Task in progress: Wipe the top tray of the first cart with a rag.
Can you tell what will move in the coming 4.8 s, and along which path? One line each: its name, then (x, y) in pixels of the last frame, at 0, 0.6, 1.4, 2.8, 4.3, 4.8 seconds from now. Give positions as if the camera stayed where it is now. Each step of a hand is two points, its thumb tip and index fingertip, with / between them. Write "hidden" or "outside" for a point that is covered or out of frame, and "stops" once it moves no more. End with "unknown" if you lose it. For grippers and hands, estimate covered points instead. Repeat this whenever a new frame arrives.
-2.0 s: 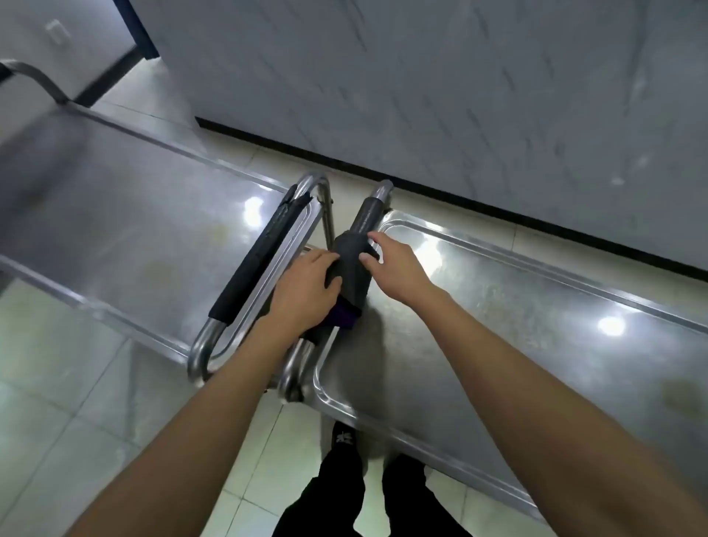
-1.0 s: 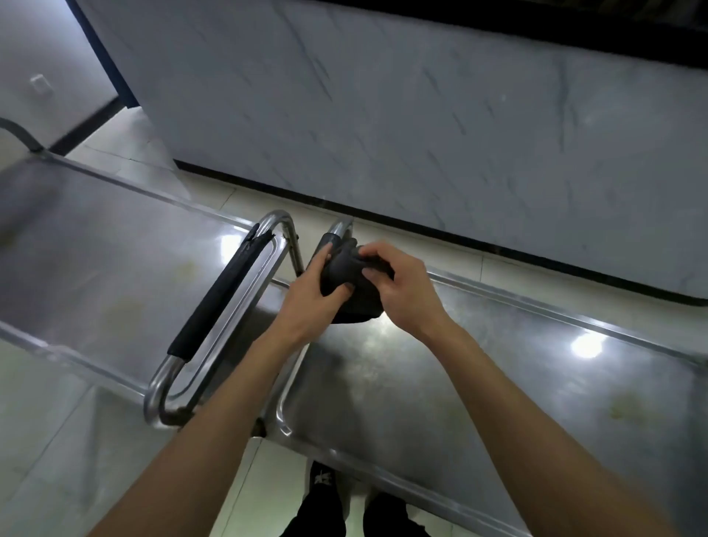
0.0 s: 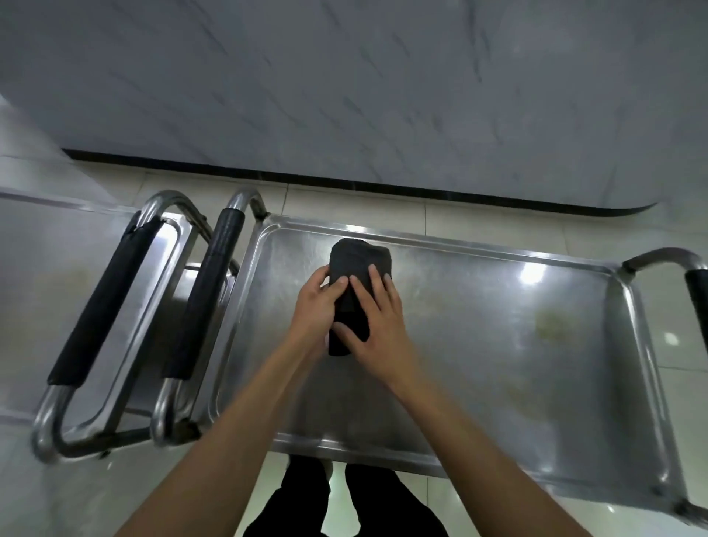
dark gray and purple folded rag: (357, 292) (328, 248) (319, 262) (430, 270) (274, 287) (323, 304)
left hand: (344, 281)/(350, 270) (312, 241)/(320, 231) (273, 269)/(264, 251) (373, 296)/(369, 281) (246, 319)/(243, 293) (289, 319)/(285, 305)
right hand: (337, 320)/(355, 275) (321, 272)/(327, 238) (308, 266)/(308, 244) (420, 271)/(428, 249) (263, 293)/(262, 268) (313, 308)/(315, 282)

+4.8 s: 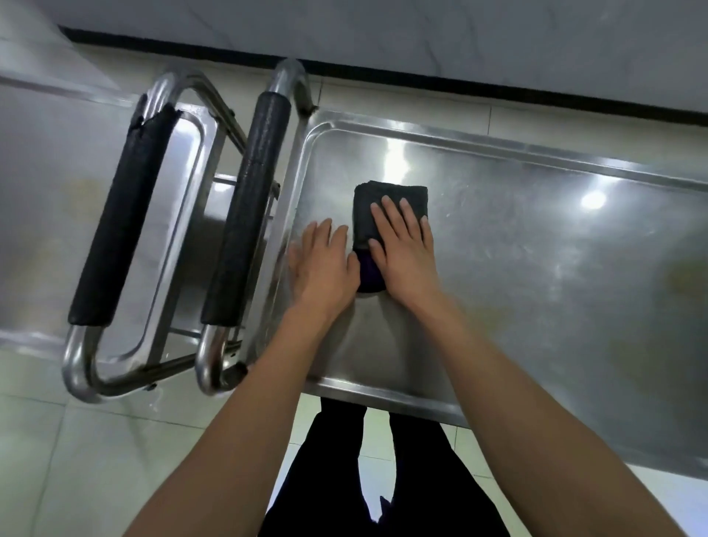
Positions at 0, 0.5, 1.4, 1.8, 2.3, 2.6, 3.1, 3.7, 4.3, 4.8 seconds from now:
dark gray and purple folded rag: (388, 234) (516, 261) (470, 284) (379, 258) (319, 250) (361, 268) (521, 317) (518, 344) (381, 311) (306, 305)
left hand: (347, 251)/(341, 232) (454, 271)/(451, 251) (398, 282)/(394, 255) (316, 282)/(306, 259) (286, 284)/(282, 250) (323, 291)/(320, 258) (447, 330)/(447, 303) (443, 345)/(442, 316) (311, 342)/(305, 312) (274, 335)/(270, 308)
right hand: (376, 238)/(379, 204) (502, 265)/(512, 231) (455, 290)/(462, 255) (364, 266)/(365, 232) (309, 262)/(302, 230) (350, 276)/(348, 242) (508, 323)/(516, 287) (500, 350)/(512, 313) (363, 322)/(368, 284) (289, 321)/(289, 280)

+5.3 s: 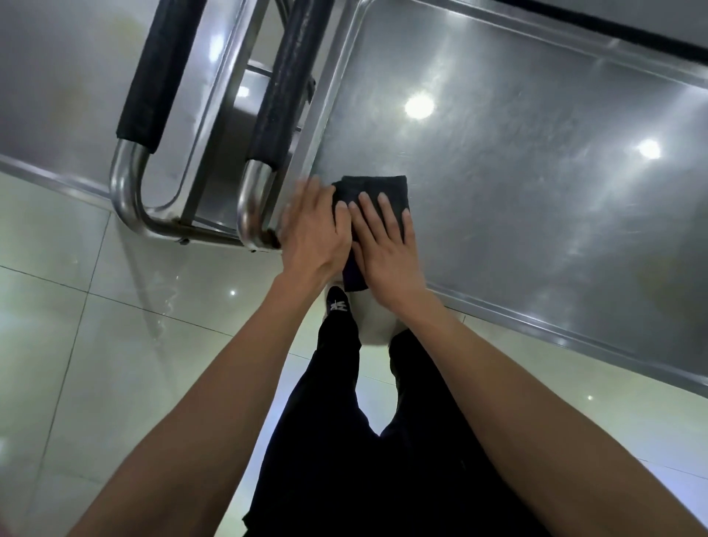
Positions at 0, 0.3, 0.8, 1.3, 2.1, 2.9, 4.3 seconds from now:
dark gray and purple folded rag: (372, 229) (436, 248) (559, 283) (600, 300) (649, 180) outside outside
left hand: (336, 201)/(328, 188) (407, 220)/(398, 202) (499, 250)/(494, 224) (562, 266)/(562, 241) (593, 172)/(595, 151) (664, 148)/(665, 119) (665, 176)/(662, 152)
right hand: (357, 243)/(359, 205) (420, 259)/(428, 221) (545, 290)/(560, 255) (575, 300)/(602, 266) (631, 176)/(658, 143) outside outside

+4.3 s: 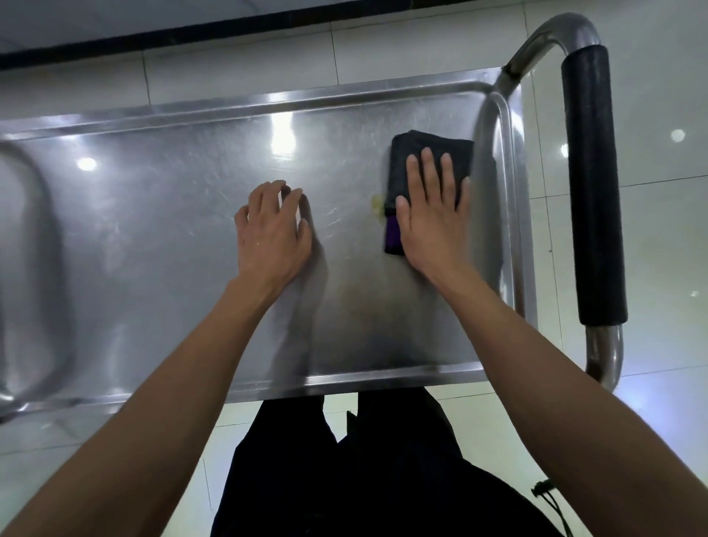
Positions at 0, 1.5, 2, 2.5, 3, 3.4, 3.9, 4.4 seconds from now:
dark gray and purple folded rag: (427, 192) (488, 227) (478, 273) (354, 287) (283, 305) (358, 316) (495, 313) (487, 363)
left hand: (297, 222)/(293, 197) (378, 273)/(372, 251) (371, 269)/(371, 249) (263, 293)/(268, 271) (232, 326)/(240, 304) (296, 325)/(299, 295) (395, 345)/(392, 320) (382, 364)/(387, 331)
right hand: (406, 197)/(421, 158) (473, 231)/(488, 194) (460, 277)/(476, 239) (335, 294)/(341, 255) (270, 316)/(269, 278) (343, 324)/(350, 286) (481, 316)/(495, 279) (471, 369)/(486, 335)

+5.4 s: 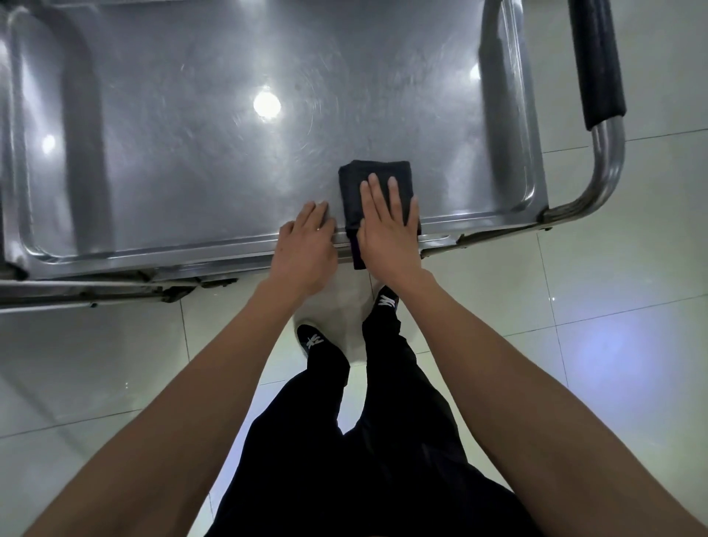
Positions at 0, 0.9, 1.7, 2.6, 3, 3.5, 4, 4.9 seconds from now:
dark gray and purple folded rag: (378, 211) (502, 190) (483, 66) (467, 10) (479, 110) (480, 176) (453, 87) (435, 52)
left hand: (324, 242)/(328, 225) (447, 152)/(444, 131) (430, 90)/(426, 71) (427, 109)/(427, 67) (425, 107)/(421, 66) (427, 110)/(406, 54) (402, 93)/(392, 65) (384, 115)/(373, 83)
right hand: (366, 223)/(371, 186) (487, 199)/(497, 162) (465, 75)/(481, 32) (453, 19)/outside (464, 123)/(473, 82) (465, 186)/(471, 150) (437, 95)/(445, 57) (419, 60)/(427, 22)

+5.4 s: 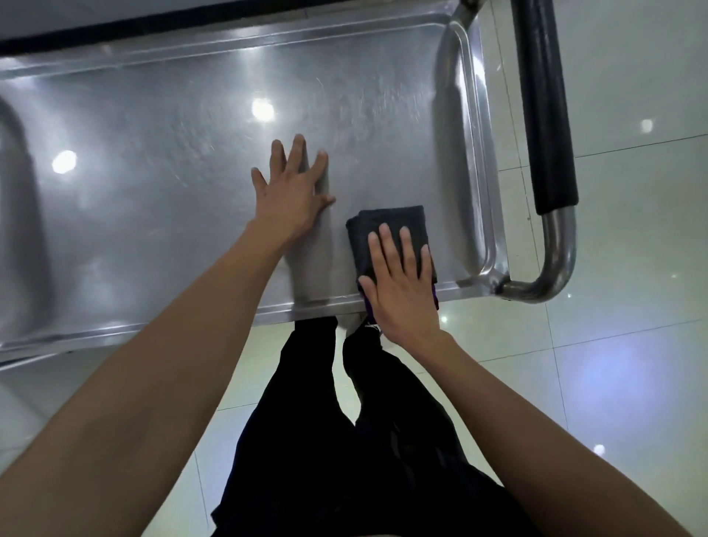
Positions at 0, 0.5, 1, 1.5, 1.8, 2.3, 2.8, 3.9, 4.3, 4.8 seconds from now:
dark gray and purple folded rag: (392, 262) (387, 251) (343, 129) (326, 49) (333, 113) (341, 261) (326, 252) (273, 71) (291, 178) (294, 288)
left hand: (330, 195)/(319, 154) (322, 187)/(311, 153) (293, 172)/(296, 145) (285, 186)/(290, 140) (286, 185)/(292, 140) (282, 187)/(279, 146) (265, 180)/(245, 156) (238, 203)/(223, 150) (240, 206)/(231, 155) (236, 213)/(203, 162)
right hand: (367, 277)/(380, 236) (362, 261)/(374, 222) (324, 132)/(331, 96) (304, 50)/(315, 15) (313, 113)/(324, 80) (323, 270)/(330, 233) (305, 260)/(312, 221) (255, 70)/(264, 34) (275, 183)/(280, 145) (275, 297)/(281, 259)

